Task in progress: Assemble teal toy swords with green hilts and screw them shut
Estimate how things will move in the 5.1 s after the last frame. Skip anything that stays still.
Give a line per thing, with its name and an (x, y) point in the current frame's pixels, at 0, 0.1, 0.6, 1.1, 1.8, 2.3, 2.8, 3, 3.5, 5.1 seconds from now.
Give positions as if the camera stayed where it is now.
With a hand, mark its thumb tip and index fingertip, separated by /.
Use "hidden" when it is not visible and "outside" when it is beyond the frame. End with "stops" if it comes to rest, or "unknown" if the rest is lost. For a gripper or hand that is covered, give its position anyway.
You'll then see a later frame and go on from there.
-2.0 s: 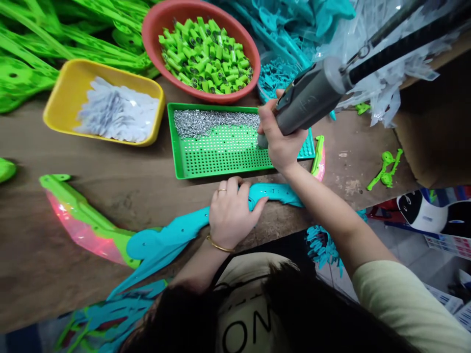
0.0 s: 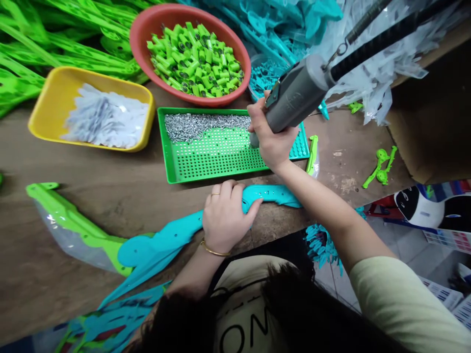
teal and green toy sword assembly: (218, 208) (219, 208) (229, 210) (222, 204) (223, 203) (251, 208) (251, 197) (243, 192) (234, 187) (248, 209)
gray electric screwdriver: (296, 98) (299, 96) (362, 182) (333, 181) (307, 103) (392, 181) (370, 170) (392, 101) (318, 97) (403, 157)
left hand: (261, 199)/(246, 186) (257, 199)/(243, 186) (277, 213)/(260, 187) (273, 207)/(259, 186) (272, 213)/(257, 187) (289, 210)/(281, 186) (286, 207)/(281, 186) (280, 210)/(277, 184) (277, 212)/(276, 185) (286, 209)/(284, 188)
right hand: (247, 103)/(249, 108) (253, 95)/(255, 99) (285, 203)/(294, 172) (266, 195)/(278, 170) (260, 104)/(261, 103) (329, 191)/(339, 168) (316, 185)/(336, 158) (326, 112)/(329, 104) (272, 102)/(275, 105) (323, 150)/(334, 139)

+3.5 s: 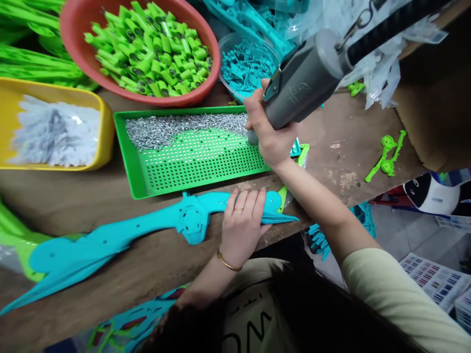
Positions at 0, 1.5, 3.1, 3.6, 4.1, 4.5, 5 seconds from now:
teal and green toy sword assembly: (192, 217) (204, 248) (226, 265) (223, 281) (182, 270) (163, 244) (181, 252)
gray electric screwdriver: (300, 85) (408, 172) hidden (468, 206) (299, 67) (266, 87) (356, 136)
left hand: (269, 217)/(265, 189) (278, 215)/(274, 192) (281, 215)/(275, 192) (274, 239)/(266, 233) (256, 232)/(251, 241) (295, 234)/(295, 241) (292, 229)/(291, 238)
right hand: (241, 98)/(249, 101) (300, 162)/(314, 148) unknown

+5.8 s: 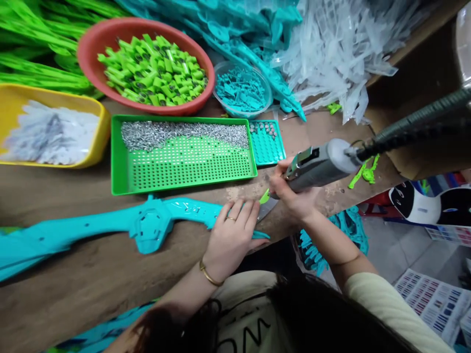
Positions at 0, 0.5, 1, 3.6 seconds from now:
teal and green toy sword assembly: (150, 224) (131, 222) (130, 226) hidden
gray electric screwdriver: (320, 167) (269, 97) (272, 101) (346, 88)
left hand: (268, 239)/(259, 203) (269, 237)/(258, 204) (267, 242)/(258, 206) (257, 340)/(216, 211)
right hand: (270, 178)/(277, 171) (217, 105)/(213, 108) (221, 105)/(214, 95) (338, 246)/(331, 213)

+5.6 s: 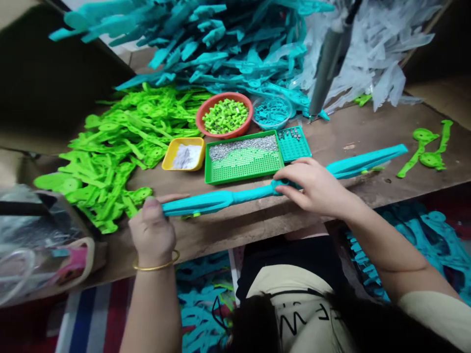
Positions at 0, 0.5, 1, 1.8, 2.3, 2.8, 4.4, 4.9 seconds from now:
teal and green toy sword assembly: (274, 188) (310, 184) (289, 179) (279, 194) (282, 192) (295, 184) (317, 181) (199, 235)
left hand: (154, 207)/(185, 199) (222, 223)/(218, 223) (198, 227)/(185, 237) unknown
right hand: (273, 192)/(270, 185) (229, 232)/(229, 199) (366, 161)/(380, 131) (363, 170)/(359, 167) (303, 192)/(297, 179) (317, 186)/(309, 171) (439, 131)/(420, 139) (372, 138)/(359, 124)

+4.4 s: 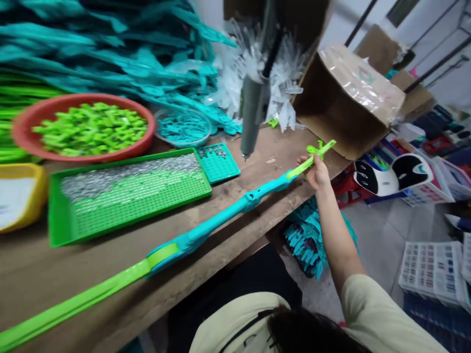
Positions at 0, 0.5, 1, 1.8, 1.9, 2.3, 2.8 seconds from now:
teal and green toy sword assembly: (252, 198) outside hidden hidden outside outside outside
right hand: (317, 151)/(311, 156) (278, 165)/(269, 154) outside outside outside outside outside

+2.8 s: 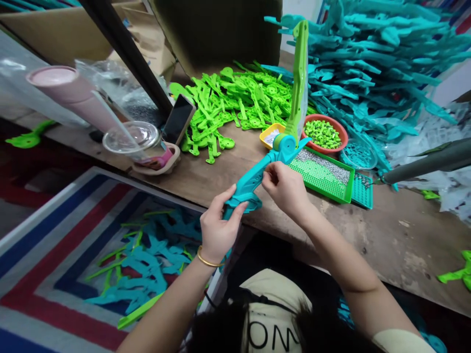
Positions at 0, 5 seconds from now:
right hand: (265, 175)/(267, 178) outside

